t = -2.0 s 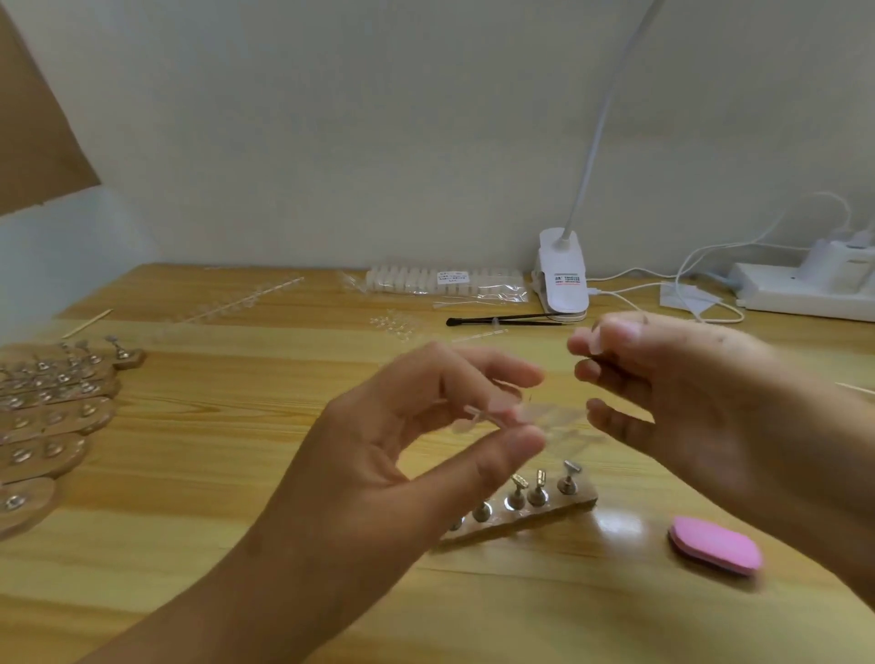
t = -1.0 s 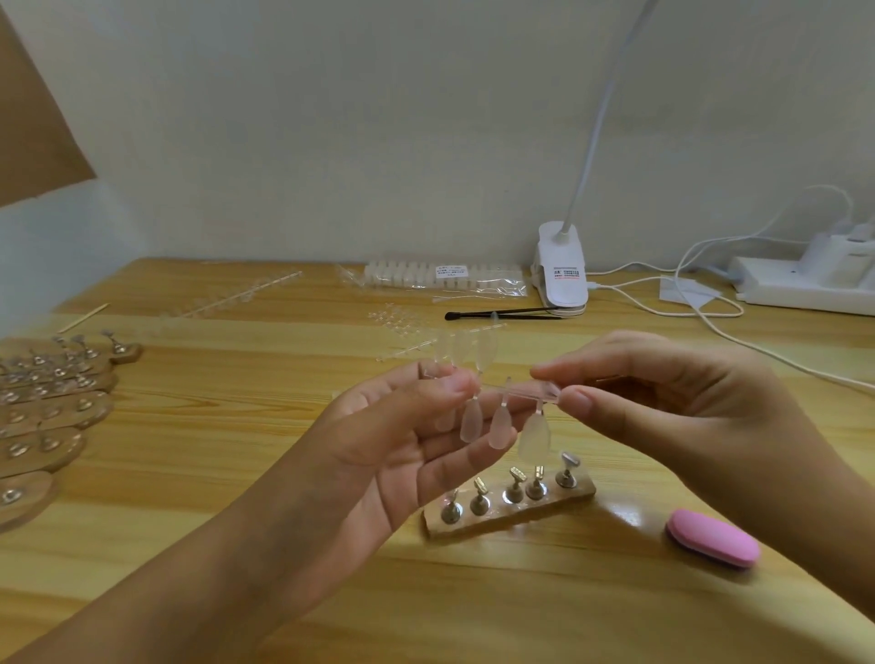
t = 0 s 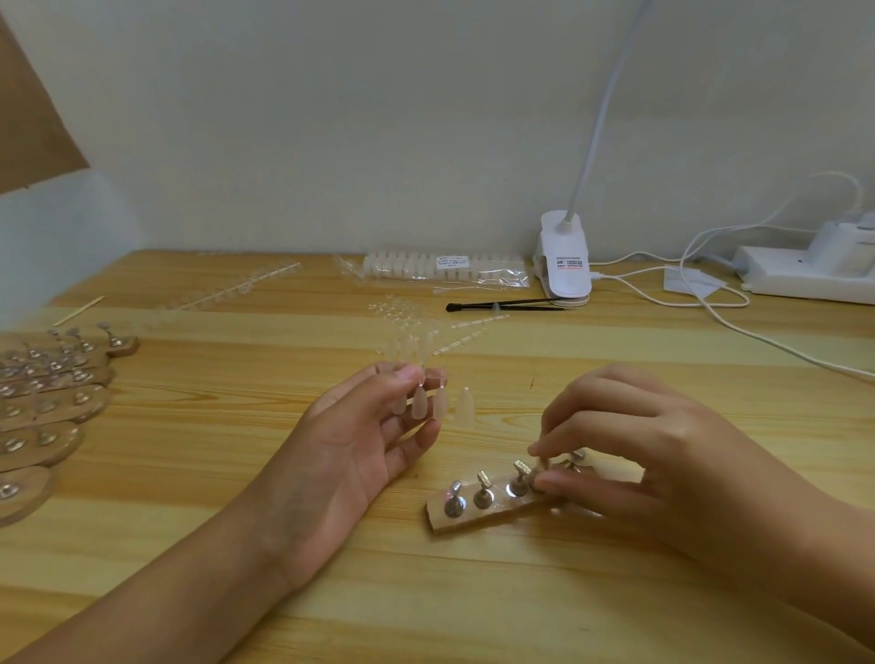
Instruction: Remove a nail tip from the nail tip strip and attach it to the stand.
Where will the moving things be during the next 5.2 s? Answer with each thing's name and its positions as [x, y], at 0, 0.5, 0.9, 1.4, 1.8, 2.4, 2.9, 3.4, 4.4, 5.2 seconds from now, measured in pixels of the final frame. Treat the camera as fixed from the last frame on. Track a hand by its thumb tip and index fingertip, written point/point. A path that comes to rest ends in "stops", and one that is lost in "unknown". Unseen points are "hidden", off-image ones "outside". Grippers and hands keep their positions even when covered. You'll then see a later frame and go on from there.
clear nail tip strip: [425, 381] [467, 416] [488, 443] [506, 432] [501, 428] [481, 408] [427, 390] [421, 387] [506, 446] [510, 461]
clear nail tip: hidden hidden [502, 423] [544, 378] [541, 384] [520, 404] [533, 443] [519, 467] hidden [515, 474]
clear nail tip: hidden hidden hidden hidden hidden hidden hidden hidden [500, 403] [530, 398]
left hand: [417, 372]/[429, 373] [475, 421]/[461, 420] [492, 448]/[483, 441] [494, 438]/[484, 431] [489, 421]/[489, 418] [462, 404]/[470, 407] [415, 387]/[410, 412] [415, 382]/[405, 400] [494, 446]/[520, 441] [468, 427]/[503, 445]
right hand: [541, 476]/[536, 464] [503, 402]/[495, 375] [518, 417]/[524, 414] [549, 394]/[552, 376] [550, 398]/[541, 389] [542, 420]/[512, 382] [549, 451]/[528, 430] [529, 477]/[512, 462] [519, 413]/[520, 408] [534, 422]/[539, 417]

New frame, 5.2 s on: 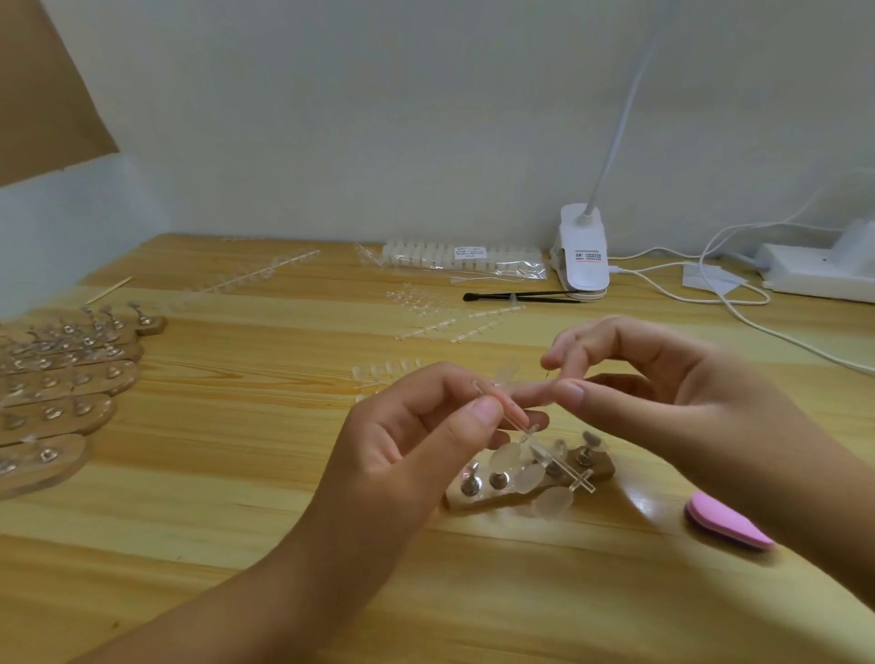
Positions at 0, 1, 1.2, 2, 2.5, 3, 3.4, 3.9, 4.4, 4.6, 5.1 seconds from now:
clear nail tip strip: [530, 441] [417, 365] [418, 363] [467, 369] [542, 433] [552, 423] [507, 410] [459, 414] stops
clear nail tip: [554, 379] [524, 422] [501, 458] stops
clear nail tip: hidden hidden hidden hidden [524, 390] [555, 370] [546, 378] [542, 456] [540, 518] [547, 446] [549, 414]
left hand: [492, 405]/[525, 425] [405, 345]/[426, 366] [395, 344]/[419, 362] [442, 360]/[469, 361] [529, 429]/[553, 447] [520, 410]/[543, 370] [484, 388]/[511, 381] [419, 359]/[425, 327] [456, 378]/[483, 365] [488, 400]/[508, 399] [562, 430]/[520, 459]
right hand: [557, 402]/[560, 400] [531, 436]/[519, 411] [516, 464]/[496, 446] [542, 388]/[531, 382] [534, 397]/[533, 383] [578, 409]/[568, 391] [557, 400]/[535, 363] [588, 558]/[531, 487] [520, 505]/[516, 497] [555, 475]/[546, 450] [548, 436]/[528, 393]

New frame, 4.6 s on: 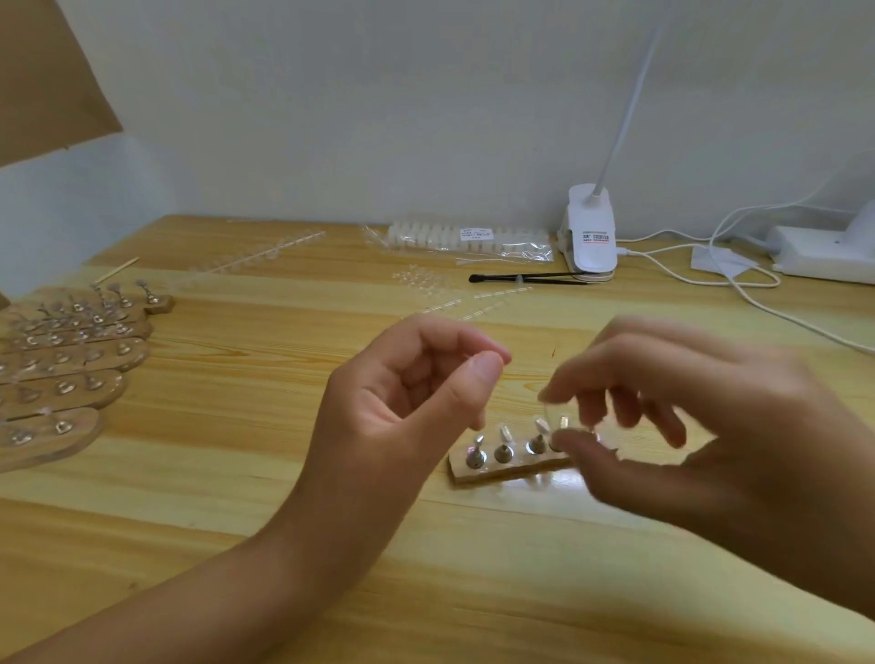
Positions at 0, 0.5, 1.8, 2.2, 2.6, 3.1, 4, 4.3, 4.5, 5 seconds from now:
wooden nail stand with metal pegs: [530, 456] [530, 456] [536, 451] [533, 451] [535, 450] [535, 452] [535, 450] [534, 450] [534, 451] [557, 530]
clear nail tip: [554, 416] [554, 382] [494, 437] [481, 435] [484, 441] [483, 442] [485, 442] [483, 444] [547, 548] [547, 548]
left hand: [495, 370]/[516, 368] [570, 397]/[528, 424] [490, 471]/[487, 455] [492, 469]/[475, 453] [493, 472]/[476, 458] [487, 471]/[472, 457] [491, 470]/[474, 455] [494, 473]/[477, 453] [499, 500]/[486, 442] [568, 436]/[598, 411]
right hand: [561, 443]/[552, 420] [555, 403]/[536, 362] [497, 450]/[494, 429] [484, 446]/[472, 432] [486, 448]/[478, 440] [482, 450]/[484, 444] [483, 442]/[492, 438] [486, 448]/[484, 431] [655, 302]/[626, 277] [753, 498]/[692, 457]

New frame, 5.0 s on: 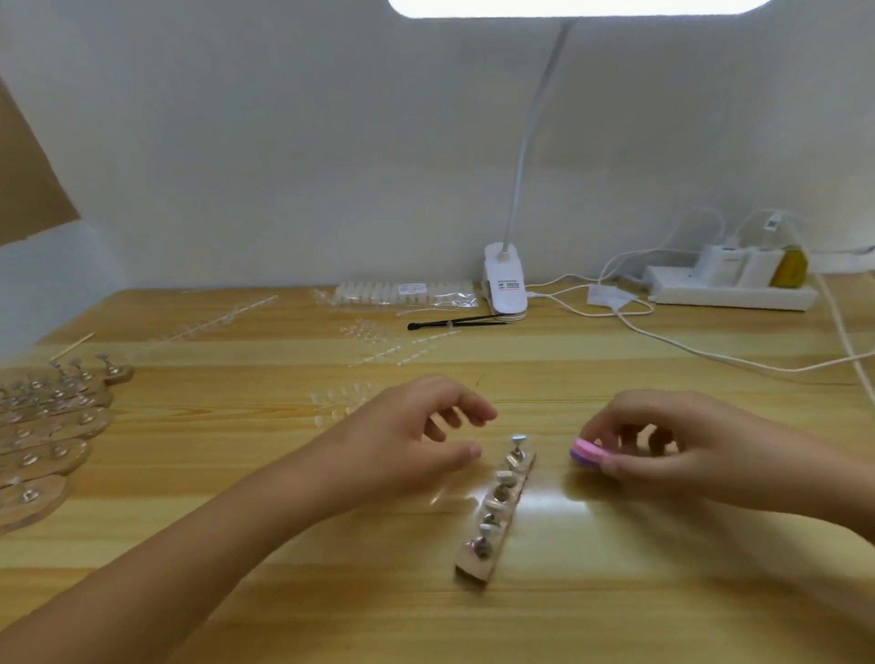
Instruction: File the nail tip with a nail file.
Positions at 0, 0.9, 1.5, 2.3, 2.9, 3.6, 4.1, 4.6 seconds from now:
pink and purple nail file: [593, 453] [608, 403] [548, 424] [510, 456] [521, 450] [514, 450] [528, 439] [507, 471]
metal peg with nail tip: [518, 448] [464, 391] [485, 408] [487, 421] [486, 416] [486, 411] [491, 416] [490, 420]
left hand: [482, 444]/[501, 421] [465, 411]/[473, 401] [506, 424]/[498, 395] [501, 438]/[501, 427] [505, 438]/[506, 429] [501, 435]/[503, 413] [506, 438]/[505, 426] [506, 444]/[506, 430]
right hand: [603, 467]/[571, 447] [597, 397]/[586, 368] [550, 426]/[536, 385] [524, 460]/[509, 412] [528, 456]/[523, 408] [509, 454]/[499, 403] [537, 438]/[532, 409] [522, 450]/[517, 422]

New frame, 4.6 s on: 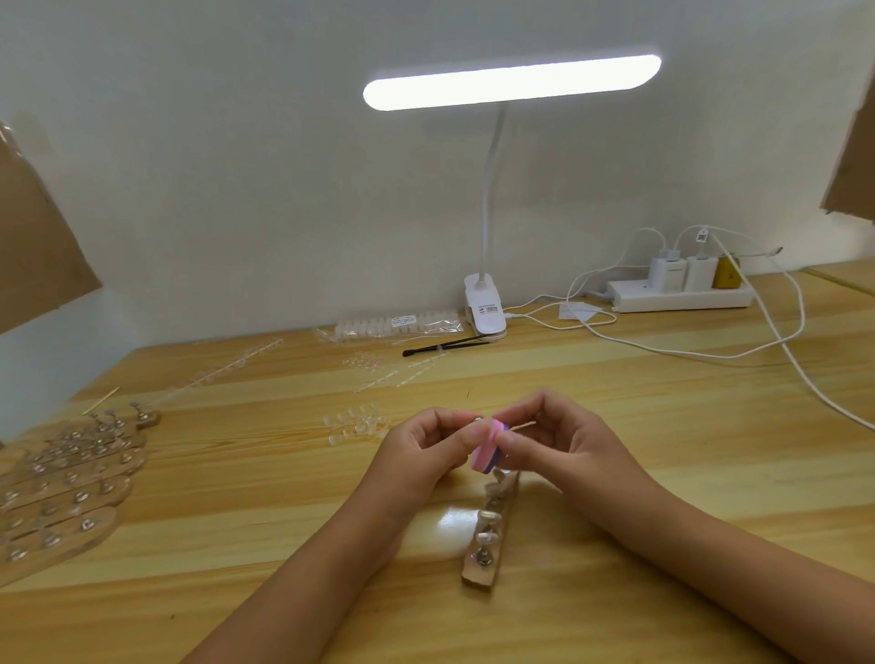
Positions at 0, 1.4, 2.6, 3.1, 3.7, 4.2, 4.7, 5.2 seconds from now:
pink and purple nail file: [488, 446] [489, 437] [496, 432] [503, 421] [491, 439] [496, 432] [491, 441] [493, 431]
left hand: [488, 428]/[490, 423] [484, 425]/[490, 417] [485, 428]/[494, 421] [485, 429]/[493, 421] [486, 428]/[487, 401] [485, 425]/[485, 418] [484, 426]/[467, 427] [479, 428]/[443, 432]
right hand: [500, 432]/[497, 413] [503, 427]/[499, 414] [506, 426]/[506, 411] [512, 417]/[509, 402] [501, 429]/[496, 415] [501, 420]/[503, 408] [497, 427]/[500, 417] [504, 423]/[502, 411]

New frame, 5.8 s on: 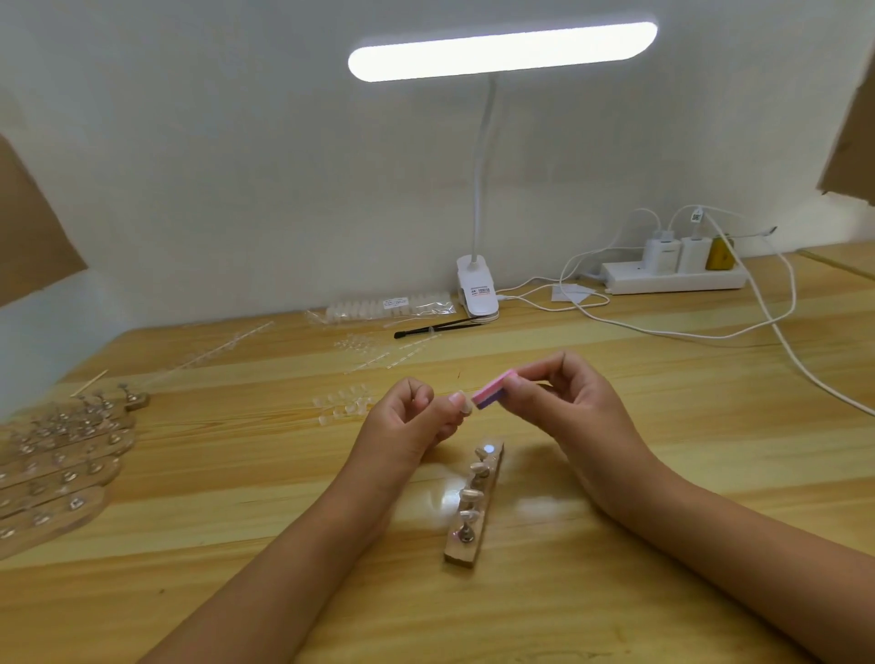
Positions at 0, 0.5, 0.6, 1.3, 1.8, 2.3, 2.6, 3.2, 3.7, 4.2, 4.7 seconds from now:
pink and purple nail file: [495, 389] [478, 404] [472, 407] [484, 398] [476, 408] [477, 407] [476, 407] [474, 407] [482, 400] [476, 408] [511, 369]
metal peg with nail tip: [466, 405] [449, 393] [447, 390] [458, 400] [456, 399] [458, 399] [457, 399] [456, 397] [458, 397] [458, 395] [468, 400]
left hand: [461, 400]/[424, 410] [444, 388]/[420, 396] [440, 386]/[417, 395] [453, 391]/[420, 398] [460, 392]/[421, 406] [460, 391]/[422, 407] [457, 390]/[422, 409] [464, 391]/[426, 412] [462, 390]/[427, 414] [463, 391]/[426, 411] [461, 392]/[456, 385]
right hand: [507, 388]/[508, 379] [486, 412]/[487, 398] [477, 420]/[481, 405] [496, 399]/[500, 381] [485, 408]/[486, 386] [487, 401]/[488, 385] [487, 406]/[487, 385] [487, 407]/[489, 389] [491, 397]/[493, 381] [487, 397]/[489, 384] [522, 367]/[534, 368]

